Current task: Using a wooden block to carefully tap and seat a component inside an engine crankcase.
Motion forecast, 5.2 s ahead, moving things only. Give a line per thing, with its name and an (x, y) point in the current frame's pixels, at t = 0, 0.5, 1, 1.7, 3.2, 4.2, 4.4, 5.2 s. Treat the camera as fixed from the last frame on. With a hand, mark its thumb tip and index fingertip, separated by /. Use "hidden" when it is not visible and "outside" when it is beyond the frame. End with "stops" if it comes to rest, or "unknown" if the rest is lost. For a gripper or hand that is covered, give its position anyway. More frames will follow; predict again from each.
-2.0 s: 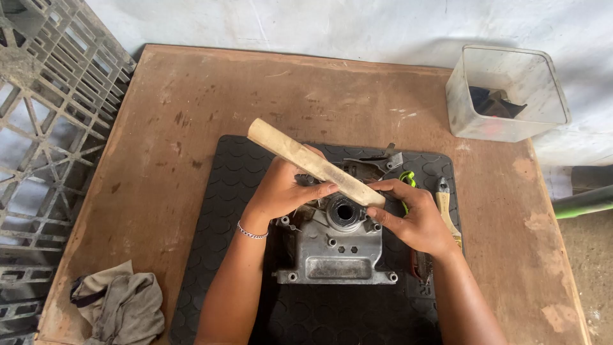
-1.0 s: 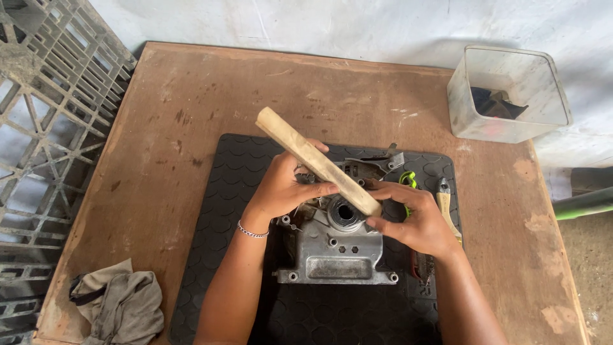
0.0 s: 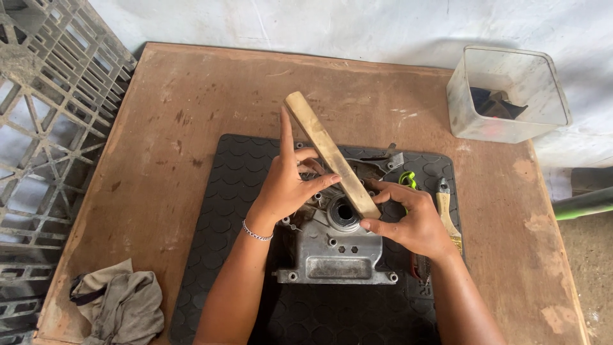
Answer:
long wooden block: (333, 157) (333, 156) (342, 188) (340, 184) (343, 178) (348, 180) (354, 175) (353, 170)
left hand: (336, 177)/(282, 113) (341, 182)/(346, 158) (343, 215)/(347, 187) (341, 203)/(342, 192) (344, 196)/(348, 181) (347, 214)/(350, 184) (350, 209)/(357, 182) (352, 205)/(354, 175)
right hand: (361, 226)/(372, 203) (364, 222)/(366, 194) (364, 254)/(364, 210) (356, 268)/(356, 199) (356, 260)/(359, 190) (361, 261)/(360, 185) (360, 257)/(367, 179) (361, 246)/(370, 169)

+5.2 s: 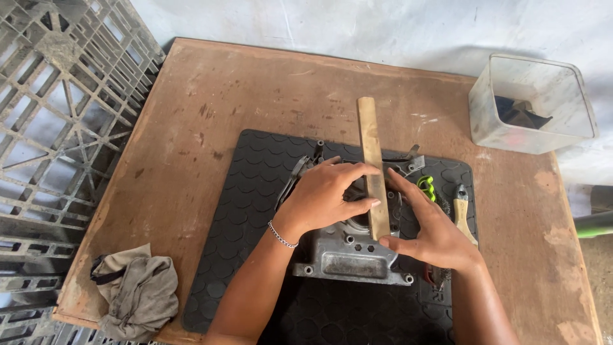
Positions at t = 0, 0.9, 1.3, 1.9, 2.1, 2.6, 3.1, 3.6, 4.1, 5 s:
right hand: (377, 245)/(391, 170) (370, 252)/(382, 180) (371, 248)/(393, 167) (372, 248)/(384, 167) (373, 263)/(383, 171) (376, 246)/(385, 168) (379, 263)/(383, 171) (378, 246)/(385, 168) (376, 253)/(385, 168) (373, 246)/(387, 169)

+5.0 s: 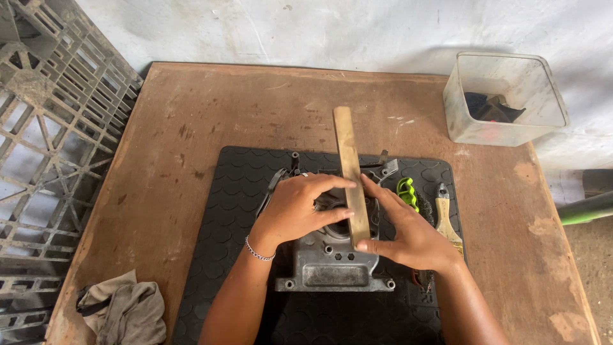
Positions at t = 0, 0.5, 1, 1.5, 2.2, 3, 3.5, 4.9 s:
long wooden block: (351, 178) (351, 187) (352, 178) (346, 194) (351, 194) (348, 185) (346, 190) (342, 197)
left hand: (349, 215)/(351, 188) (345, 218)/(347, 198) (345, 209)/(349, 190) (340, 212)/(343, 202) (341, 215)/(346, 201) (344, 213)/(347, 192) (343, 216)/(346, 188) (345, 211)/(341, 199)
right hand: (356, 254)/(363, 175) (357, 266)/(361, 177) (356, 248)/(360, 175) (355, 269)/(359, 179) (357, 270)/(359, 179) (350, 256)/(360, 176) (354, 272)/(358, 180) (346, 283)/(353, 193)

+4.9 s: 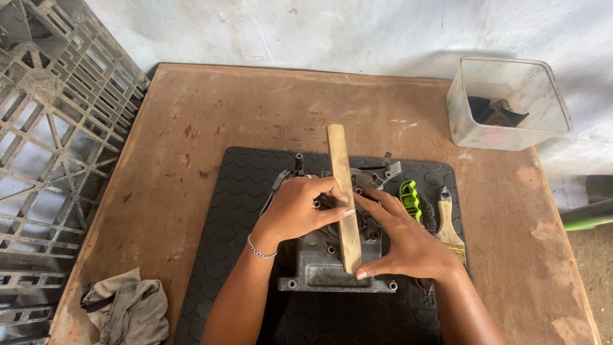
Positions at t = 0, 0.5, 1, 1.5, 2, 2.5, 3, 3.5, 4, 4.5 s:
long wooden block: (345, 199) (346, 186) (341, 200) (346, 187) (342, 197) (344, 196) (345, 191) (346, 193) (343, 201) (342, 203)
left hand: (347, 213)/(343, 201) (342, 204)/(346, 188) (344, 206)/(339, 204) (349, 204)/(349, 192) (348, 207)/(345, 201) (348, 214)/(346, 198) (350, 216)/(347, 195) (350, 214)/(349, 193) (350, 218)/(347, 200) (349, 218)/(347, 202)
right hand: (348, 285)/(356, 196) (344, 265)/(355, 194) (348, 281)/(352, 204) (347, 269)/(358, 189) (351, 282)/(353, 195) (350, 278)/(355, 194) (345, 274)/(355, 189) (349, 273)/(356, 189) (349, 284)/(354, 193) (352, 286)/(354, 196)

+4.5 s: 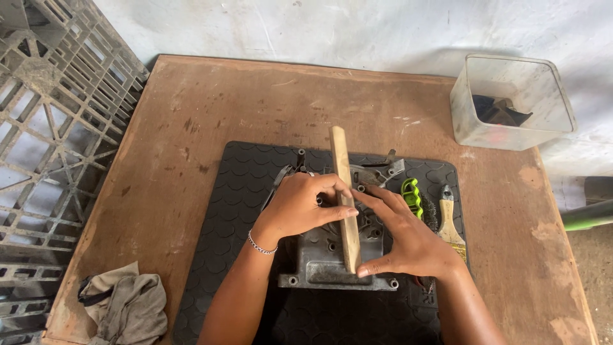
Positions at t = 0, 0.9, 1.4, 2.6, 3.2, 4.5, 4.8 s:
long wooden block: (345, 199) (347, 194) (348, 189) (350, 192) (346, 204) (347, 188) (346, 186)
left hand: (351, 215)/(350, 198) (350, 206)/(352, 191) (348, 206)/(352, 183) (349, 206)/(351, 182) (349, 217)/(344, 197) (349, 200)/(350, 181) (347, 196)/(347, 179)
right hand: (353, 283)/(356, 193) (349, 276)/(357, 189) (348, 272)/(359, 185) (349, 273)/(361, 184) (352, 293)/(354, 197) (349, 270)/(358, 191) (348, 268)/(357, 191)

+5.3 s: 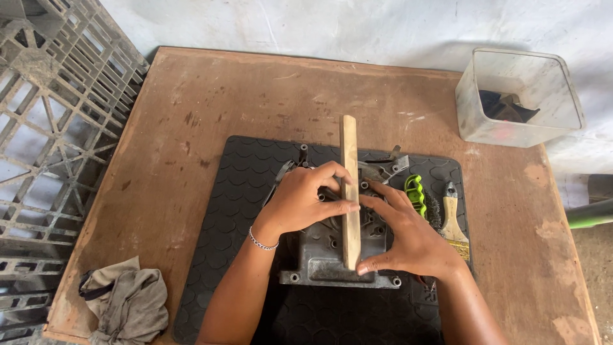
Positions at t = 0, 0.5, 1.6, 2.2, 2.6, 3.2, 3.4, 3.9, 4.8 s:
long wooden block: (351, 193) (363, 206) (393, 217) (380, 215) (373, 218) (371, 220) (387, 208) (372, 208) (410, 184)
left hand: (354, 209)/(349, 185) (359, 219)/(358, 201) (347, 192)/(350, 176) (346, 201)/(346, 188) (346, 202)/(347, 189) (347, 200)/(348, 187) (348, 200)/(348, 189) (343, 190)/(348, 185) (356, 203)/(355, 191)
right hand: (351, 281)/(356, 198) (351, 248)/(365, 220) (379, 239)/(374, 203) (367, 231)/(360, 202) (358, 235)/(357, 206) (352, 229)/(355, 205) (361, 215)/(371, 192) (355, 217)/(361, 194) (382, 198)/(391, 181)

